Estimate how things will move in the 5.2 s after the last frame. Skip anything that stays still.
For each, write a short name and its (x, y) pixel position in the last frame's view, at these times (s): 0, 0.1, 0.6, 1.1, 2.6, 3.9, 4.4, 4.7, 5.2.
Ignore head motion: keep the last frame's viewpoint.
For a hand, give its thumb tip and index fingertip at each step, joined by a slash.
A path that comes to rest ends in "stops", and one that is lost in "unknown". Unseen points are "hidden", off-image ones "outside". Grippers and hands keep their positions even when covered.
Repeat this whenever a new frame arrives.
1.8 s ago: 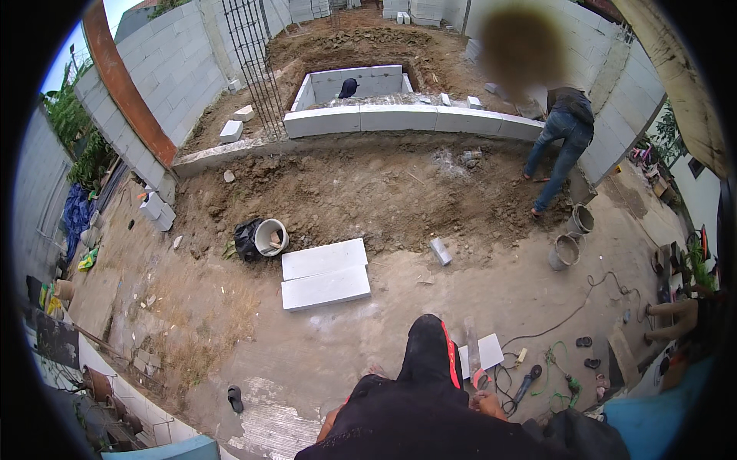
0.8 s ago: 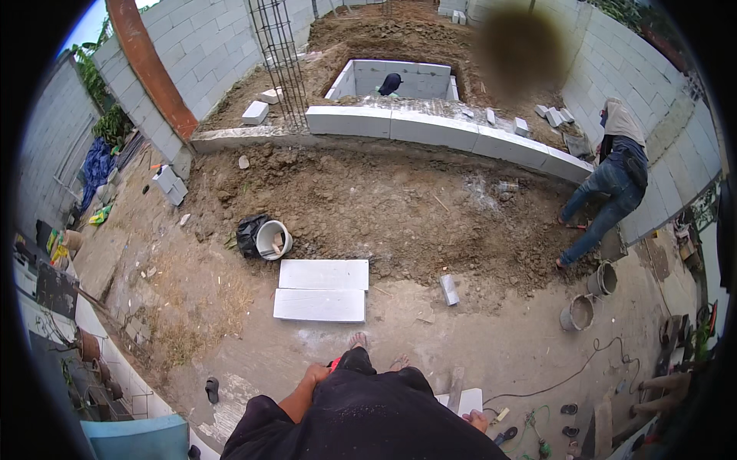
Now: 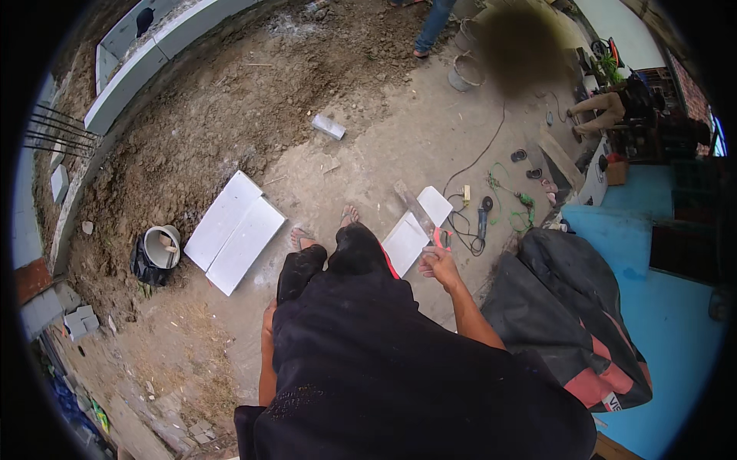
hand saw with red handle: (421, 216) (421, 216) (421, 216) (421, 216) (422, 219) (432, 224) (434, 232) (437, 234) (440, 236)
left hand: (284, 300)/(282, 295) (281, 306)/(278, 300) (290, 290)/(288, 281) (357, 259)/(341, 261) (434, 249)/(429, 253) (402, 266)/(404, 258) (410, 268)/(405, 265) (413, 268)/(409, 268) (417, 268)/(412, 270)
right hand: (424, 257)/(423, 250) (423, 283)/(422, 279) (436, 334)/(434, 329) (432, 363)/(432, 357) (445, 230)/(444, 230) (447, 217)/(428, 210) (444, 223)/(435, 224) stops

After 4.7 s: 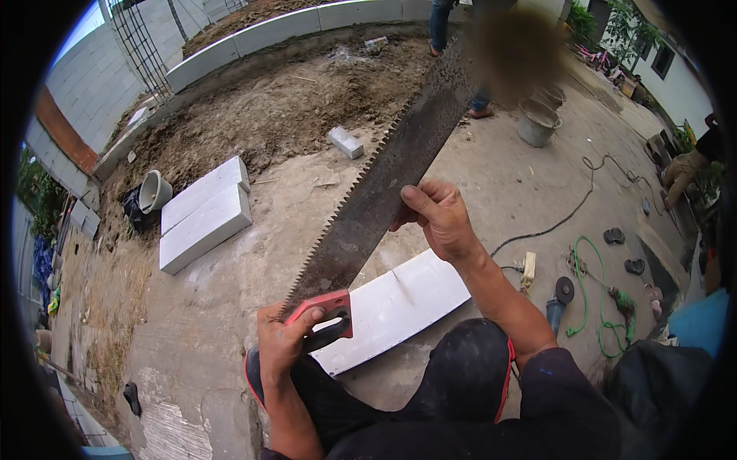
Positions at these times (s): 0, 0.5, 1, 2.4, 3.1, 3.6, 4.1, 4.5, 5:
hand saw with red handle: (374, 201) (376, 201) (379, 200) (385, 191) (392, 203) (378, 315) (390, 306) stops
blue corded angle grinder: (556, 309) (556, 309) (556, 309) (556, 309) (556, 309) (556, 311) (552, 314) (542, 305) (506, 281)
left hand: (319, 308)/(318, 311) (324, 309)/(321, 318) (324, 309)/(321, 319) (321, 305)/(316, 309) (313, 305)/(309, 309) (322, 339)/(317, 344) (302, 317)/(285, 300) (468, 317)/(451, 309) (502, 309)/(505, 321)
right hand: (407, 189)/(393, 202) (408, 190)/(397, 204) (408, 191)/(395, 202) (411, 189)/(395, 201) (411, 209)/(399, 217) (544, 323)/(545, 324) (536, 328)/(555, 328) (529, 319)/(531, 321) (512, 285)/(500, 278)

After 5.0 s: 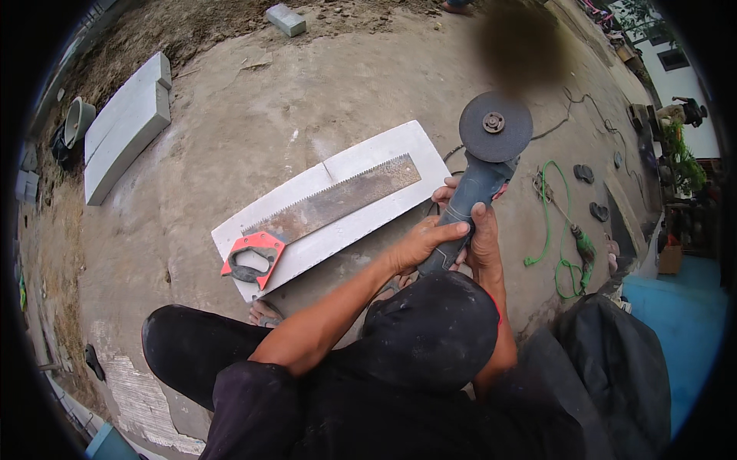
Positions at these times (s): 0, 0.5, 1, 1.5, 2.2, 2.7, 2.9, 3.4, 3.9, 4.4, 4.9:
hand saw with red handle: (318, 213) (318, 213) (318, 213) (318, 213) (318, 213) (318, 213) (318, 213) (318, 213) (318, 213) (316, 213) (276, 219)
blue corded angle grinder: (474, 193) (439, 189) (453, 200) (463, 212) (464, 219) (466, 225) (462, 225) (471, 231) (482, 244) (475, 219) (451, 217)
left hand: (464, 228)/(464, 240) (455, 234)/(429, 218) (446, 226)/(422, 219) (455, 237)/(428, 225) (454, 245)/(426, 241) (468, 255)/(446, 262) (464, 251)/(441, 268) (471, 259)/(445, 268) (321, 223)/(295, 198) (235, 273)/(226, 271) (175, 287)/(178, 271)
right hand: (480, 199)/(463, 186) (451, 185)/(436, 183) (479, 194)/(453, 192) (489, 210)/(462, 207) (485, 218)/(457, 215) (495, 225)/(462, 219) (491, 219)/(454, 218) (500, 228)/(469, 221) (487, 232)/(486, 221) (458, 227)/(471, 211) (436, 232)/(450, 213)

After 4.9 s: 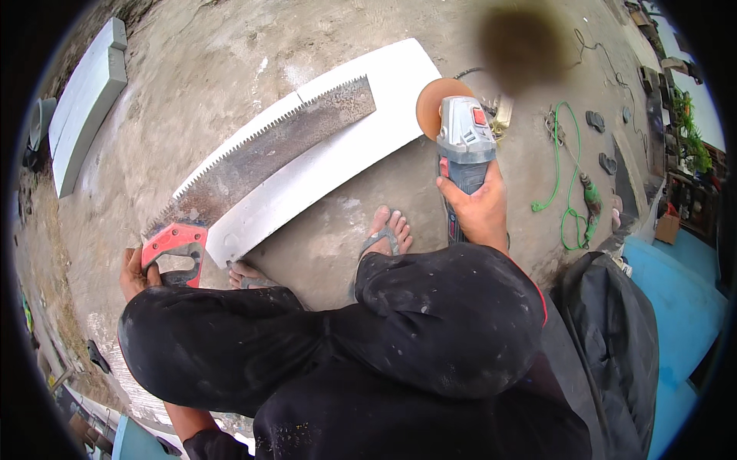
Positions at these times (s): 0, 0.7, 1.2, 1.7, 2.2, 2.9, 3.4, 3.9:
hand saw with red handle: (249, 164) (199, 169) (201, 168) (200, 168) (214, 183) (210, 171) stops
blue corded angle grinder: (466, 161) (406, 130) (403, 133) (397, 132) (397, 126) (418, 136) (403, 125) (396, 129)
left hand: (147, 265)/(147, 247) (75, 284)/(62, 247) (78, 282)/(67, 247) (79, 284)/(68, 249) (90, 279)/(88, 260) (90, 271)/(91, 247) stops
right hand: (443, 177)/(462, 154) (397, 146)/(422, 131) (395, 152)/(423, 134) (394, 154)/(422, 127) (394, 149)/(420, 119) (407, 161)/(433, 140) (402, 150)/(424, 130) (397, 153)/(421, 129)

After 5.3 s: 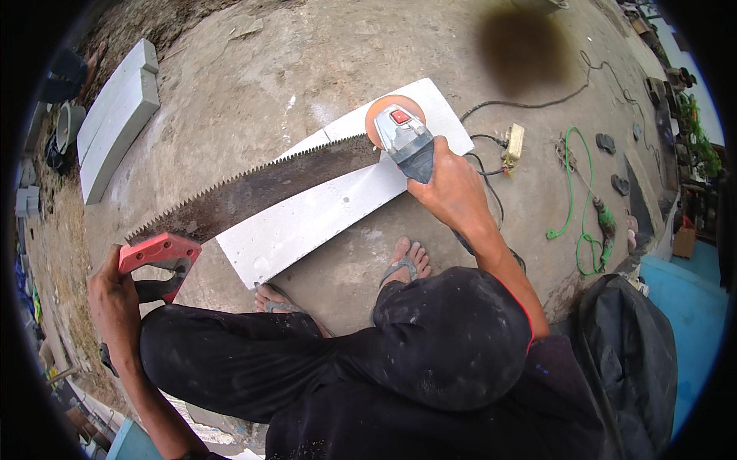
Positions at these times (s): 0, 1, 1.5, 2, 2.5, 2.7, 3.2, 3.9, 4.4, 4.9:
blue corded angle grinder: (415, 156) (412, 146) (414, 148) (410, 141) (424, 152) (422, 150) (416, 150) (415, 148) (416, 147) (422, 143)
right hand: (419, 182)/(438, 161) (421, 169)/(437, 145) (426, 171)/(440, 146) (420, 166)/(438, 142) (427, 176)/(446, 153) (426, 176)/(445, 152) (424, 175)/(442, 149) (425, 173)/(441, 146) (425, 171)/(439, 144) (427, 168)/(446, 145)

